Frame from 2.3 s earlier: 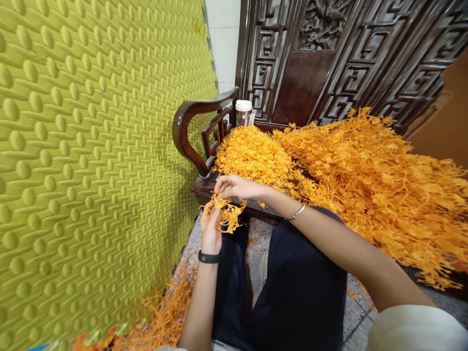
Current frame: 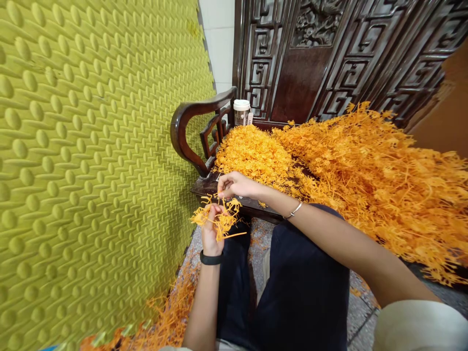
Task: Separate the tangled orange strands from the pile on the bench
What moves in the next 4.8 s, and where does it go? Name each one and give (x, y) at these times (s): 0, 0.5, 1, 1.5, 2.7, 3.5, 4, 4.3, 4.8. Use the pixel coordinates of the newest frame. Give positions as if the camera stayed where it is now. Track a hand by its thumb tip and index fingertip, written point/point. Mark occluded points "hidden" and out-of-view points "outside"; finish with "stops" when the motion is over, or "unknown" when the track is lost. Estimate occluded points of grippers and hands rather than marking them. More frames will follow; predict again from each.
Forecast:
tangled orange plastic sprig: (218, 216) (213, 218) (221, 204) (233, 216) (237, 216) (234, 215) (230, 213) stops
left hand: (214, 207)/(218, 211) (206, 210)/(212, 211) (207, 206)/(221, 200) (225, 207)/(234, 210) (229, 209)/(232, 215) (228, 208)/(230, 207) (223, 207)/(224, 206) (227, 208)/(225, 211) (225, 206)/(229, 207)
right hand: (219, 197)/(221, 194) (270, 132)/(272, 130) (257, 147)/(259, 136) (223, 207)/(216, 200) (259, 136)/(261, 137) (239, 199)/(233, 189) (242, 201)/(233, 195) (238, 196)/(229, 197) (228, 206)/(226, 205)

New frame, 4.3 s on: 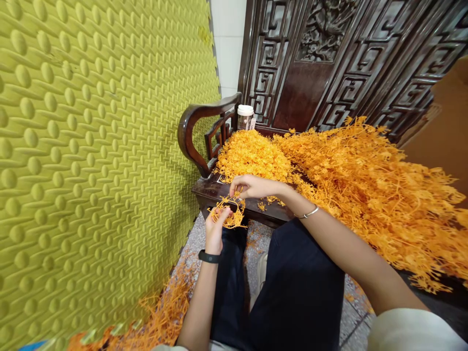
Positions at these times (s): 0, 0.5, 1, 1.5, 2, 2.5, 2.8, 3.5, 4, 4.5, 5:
tangled orange plastic sprig: (231, 214) (228, 215) (224, 216) (224, 218) (225, 224) (225, 223) (223, 222) (229, 218) (224, 214) (216, 214) (222, 218)
left hand: (228, 209)/(226, 212) (227, 207)/(230, 208) (224, 211)/(227, 209) (215, 212)/(216, 210) (212, 210)/(218, 215) (212, 206)/(216, 211) (210, 206)/(213, 210) (209, 207)/(220, 202) (205, 207)/(213, 197) (200, 209)/(199, 200) (224, 212)/(217, 208)
right hand: (240, 197)/(231, 198) (229, 207)/(228, 205) (235, 203)/(224, 203) (228, 204)/(227, 203) (225, 202)/(225, 200) (217, 194)/(219, 191) (214, 193)/(216, 192) (256, 146)/(258, 140) (233, 167)/(231, 167) (229, 206)/(228, 202) (227, 210)/(230, 206)

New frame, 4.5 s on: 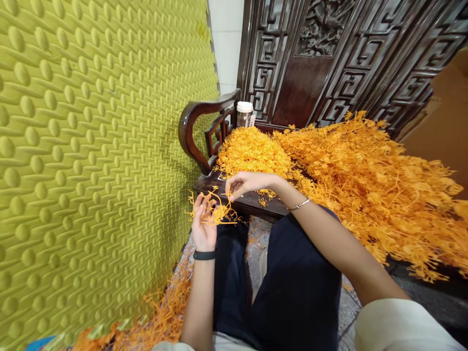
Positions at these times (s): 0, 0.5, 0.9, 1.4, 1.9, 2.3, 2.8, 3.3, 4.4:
tangled orange plastic sprig: (218, 211) (224, 214) (225, 217) (227, 215) (220, 214) (221, 209) (223, 210) (223, 215) (222, 209)
left hand: (203, 205)/(201, 196) (227, 209)/(219, 204) (226, 208)/(225, 207) (227, 207)/(224, 208) (211, 205)/(214, 203) (207, 204)/(213, 197) (211, 204)/(212, 195) (204, 205)/(210, 195) (224, 208)/(219, 199)
right hand: (231, 202)/(230, 198) (229, 206)/(232, 202) (230, 208)/(232, 205) (229, 190)/(231, 190) (269, 138)/(271, 135) (251, 154)/(250, 150) (220, 184)/(221, 186) (226, 216)/(219, 215) (213, 197)/(215, 194)

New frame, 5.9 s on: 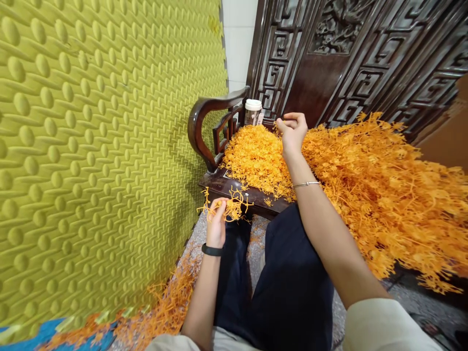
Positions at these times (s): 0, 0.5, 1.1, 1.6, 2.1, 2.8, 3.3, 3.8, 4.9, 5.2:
tangled orange plastic sprig: (230, 206) (233, 203) (238, 208) (238, 213) (238, 209) (224, 207) (220, 206) (217, 207) (224, 201) (231, 201)
left hand: (225, 203)/(226, 201) (229, 204)/(227, 197) (236, 207)/(227, 194) (235, 205)/(234, 200) (235, 204)/(237, 205) (223, 201)/(225, 203) (218, 199)/(220, 200) (217, 203)/(219, 207) (237, 204)/(230, 194) (238, 203)/(232, 195)
right hand: (280, 115)/(278, 114) (262, 142)/(265, 129) (230, 195)/(233, 196) (237, 198)/(234, 199) (233, 202)/(233, 203) (220, 184)/(220, 187) (216, 181)/(217, 183) (264, 135)/(259, 135) (237, 191)/(230, 194) (244, 197)/(233, 193)

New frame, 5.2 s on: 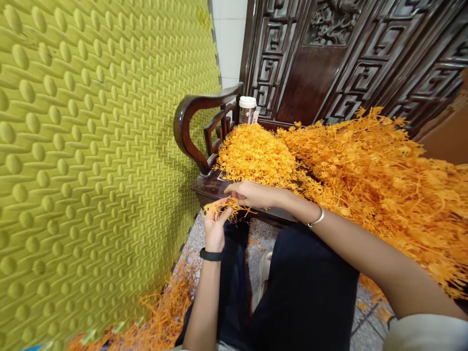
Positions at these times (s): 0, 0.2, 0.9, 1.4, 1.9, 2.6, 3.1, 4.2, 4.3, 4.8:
tangled orange plastic sprig: (225, 207) (228, 211) (226, 211) (220, 210) (237, 212) (228, 207) (213, 202) (231, 200) (231, 199) (229, 193)
left hand: (232, 209)/(226, 200) (233, 209)/(227, 204) (235, 208)/(235, 203) (229, 209)/(230, 210) (244, 210)/(246, 209) (239, 208)/(237, 198) (233, 211)/(219, 193) (224, 204)/(223, 202) (223, 204)/(225, 204) (217, 204)/(220, 208)
right hand: (239, 202)/(227, 198) (237, 205)/(233, 203) (234, 196)/(230, 199) (228, 199)/(228, 200) (270, 144)/(268, 140) (269, 148)/(266, 142) (242, 163)/(236, 164) (224, 186)/(228, 187) (227, 184)/(227, 183) (232, 176)/(231, 176)

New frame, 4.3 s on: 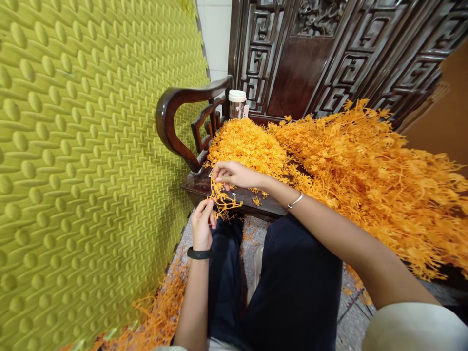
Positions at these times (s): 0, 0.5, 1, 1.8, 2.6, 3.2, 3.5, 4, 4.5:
tangled orange plastic sprig: (222, 197) (219, 191) (223, 210) (212, 203) (207, 206) (205, 205) (204, 205) (211, 207) (215, 212)
left hand: (213, 202)/(216, 202) (207, 203)/(211, 207) (221, 204)/(218, 195) (212, 201)/(207, 188) (192, 204)/(192, 190) (205, 214)/(192, 188) (212, 209)/(197, 188) (212, 207)/(207, 195) (216, 202)/(215, 198)
right hand: (216, 182)/(216, 181) (222, 173)/(220, 173) (225, 206)/(221, 205) (210, 191)/(211, 189) (230, 201)/(221, 200) (225, 205)/(218, 201) (215, 215)/(215, 209) (218, 205)/(218, 200) (218, 196)/(218, 195)

